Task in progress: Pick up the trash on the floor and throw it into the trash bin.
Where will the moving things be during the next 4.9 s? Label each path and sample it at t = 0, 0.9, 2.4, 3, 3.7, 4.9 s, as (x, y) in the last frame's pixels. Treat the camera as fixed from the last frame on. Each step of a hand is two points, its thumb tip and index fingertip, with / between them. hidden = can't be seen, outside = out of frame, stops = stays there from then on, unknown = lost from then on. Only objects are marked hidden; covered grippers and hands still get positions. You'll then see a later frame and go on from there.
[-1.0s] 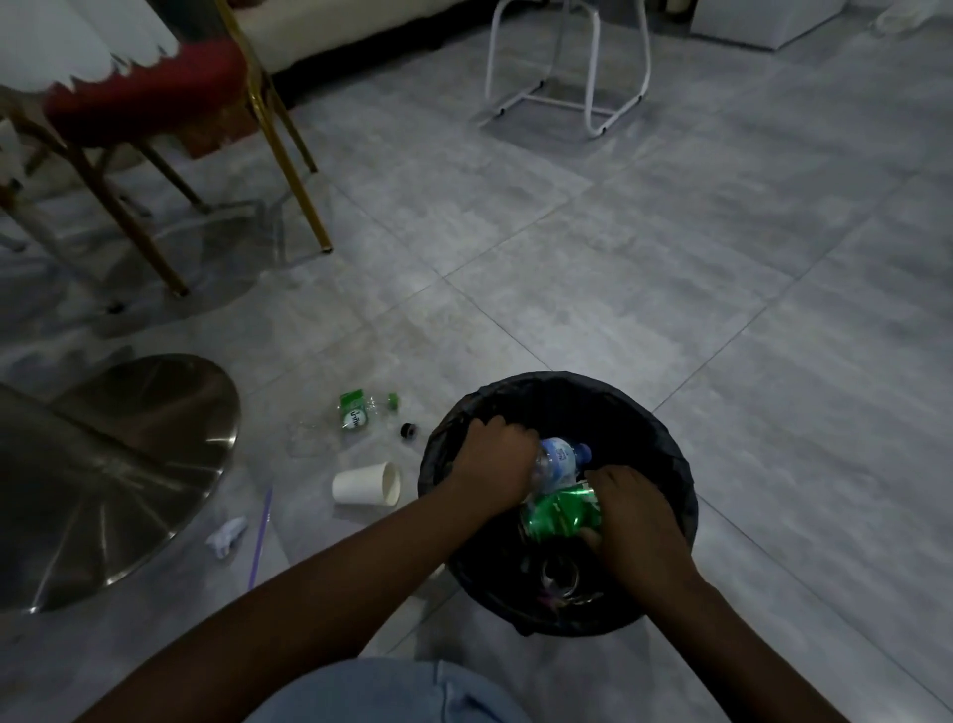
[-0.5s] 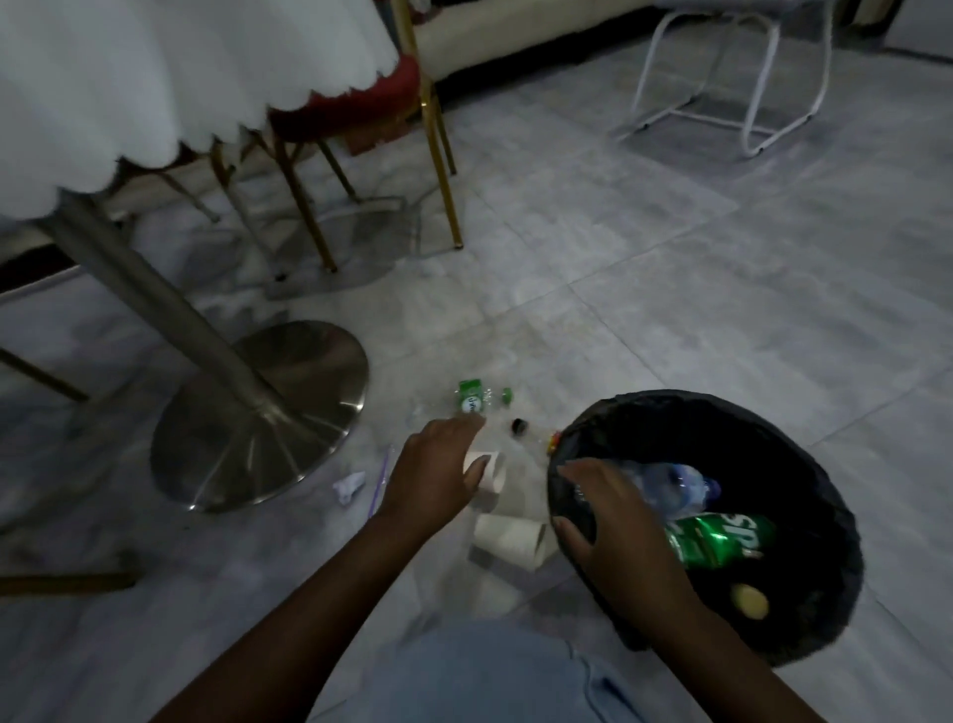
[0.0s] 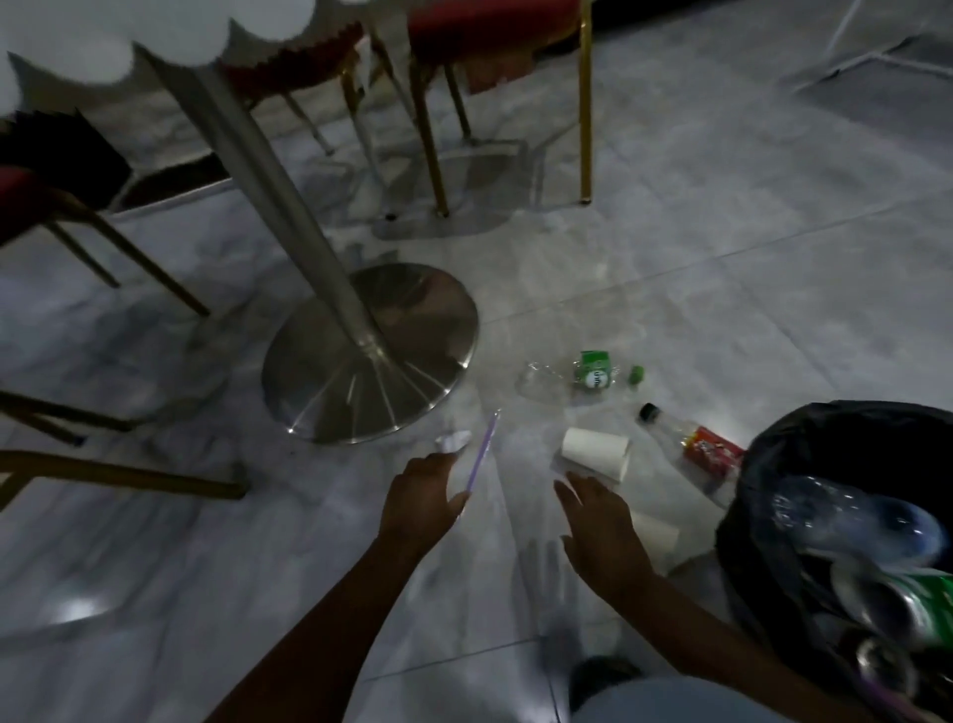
crumpled white paper: (453, 441) (456, 464) (843, 461) (852, 474) stops
purple straw: (482, 453) (482, 449) outside outside stops
white paper cup: (596, 453) (596, 453) (596, 453) (596, 453) (596, 453) (520, 423)
white paper cup: (649, 540) (649, 540) (649, 540) (649, 540) (649, 540) (575, 525)
left hand: (469, 500)/(459, 453) (441, 471)/(456, 450) (877, 487)/(915, 447) (678, 471)/(705, 419) (563, 489)/(577, 451) (500, 451)/(498, 410)
right hand: (571, 578)/(563, 508) (483, 512)/(478, 489) outside (926, 584)/(918, 534) (624, 586)/(615, 517) (578, 571)/(592, 501)

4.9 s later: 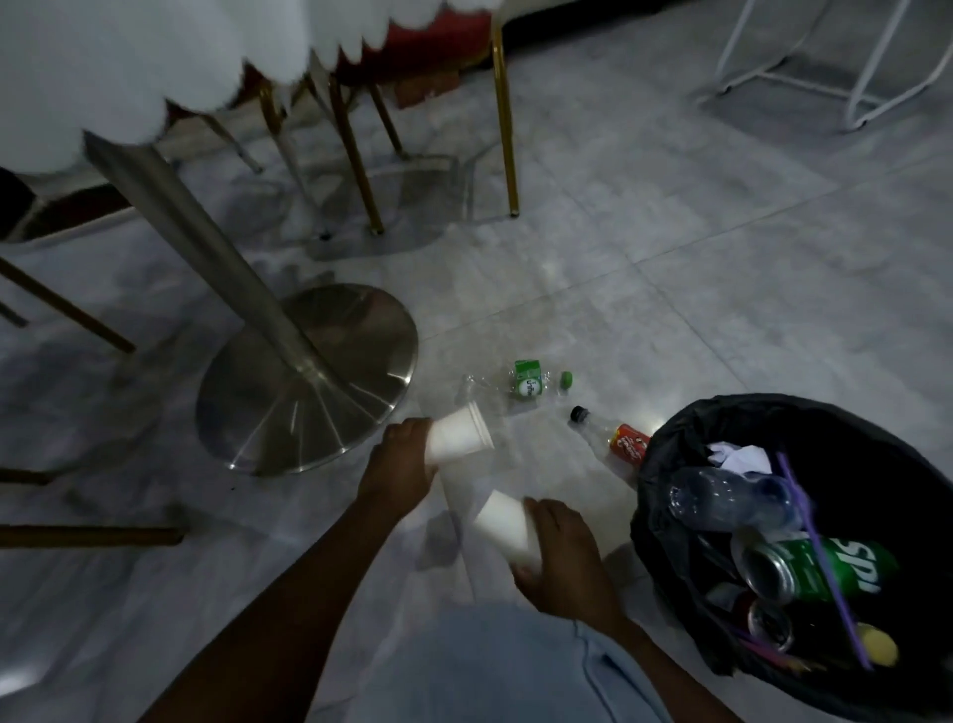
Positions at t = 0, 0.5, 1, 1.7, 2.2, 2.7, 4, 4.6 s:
white paper cup: (457, 435) (670, 405) (742, 451) (761, 446) stops
white paper cup: (509, 531) (757, 544) (773, 581) (784, 610) stops
clear bottle with green label and cap: (518, 382) (518, 382) (518, 382) (518, 382) (518, 382) (518, 382) (442, 446) (558, 352)
clear bottle with red label and black cap: (621, 438) (621, 438) (621, 438) (621, 438) (621, 438) (621, 438) (503, 513) (648, 517)
left hand: (437, 466)/(432, 426) (664, 445)/(666, 393) (739, 472)/(750, 407) (506, 464)/(505, 405) (465, 454)/(468, 416) (491, 403)/(502, 368) (407, 500)/(414, 489) (509, 377)/(513, 364)
right hand: (513, 575)/(523, 506) (786, 595)/(800, 521) (814, 662)/(830, 564) (590, 540)/(602, 476) (558, 475)/(569, 436) (575, 443)/(596, 417) (500, 523)/(495, 480) (606, 539)/(605, 441)

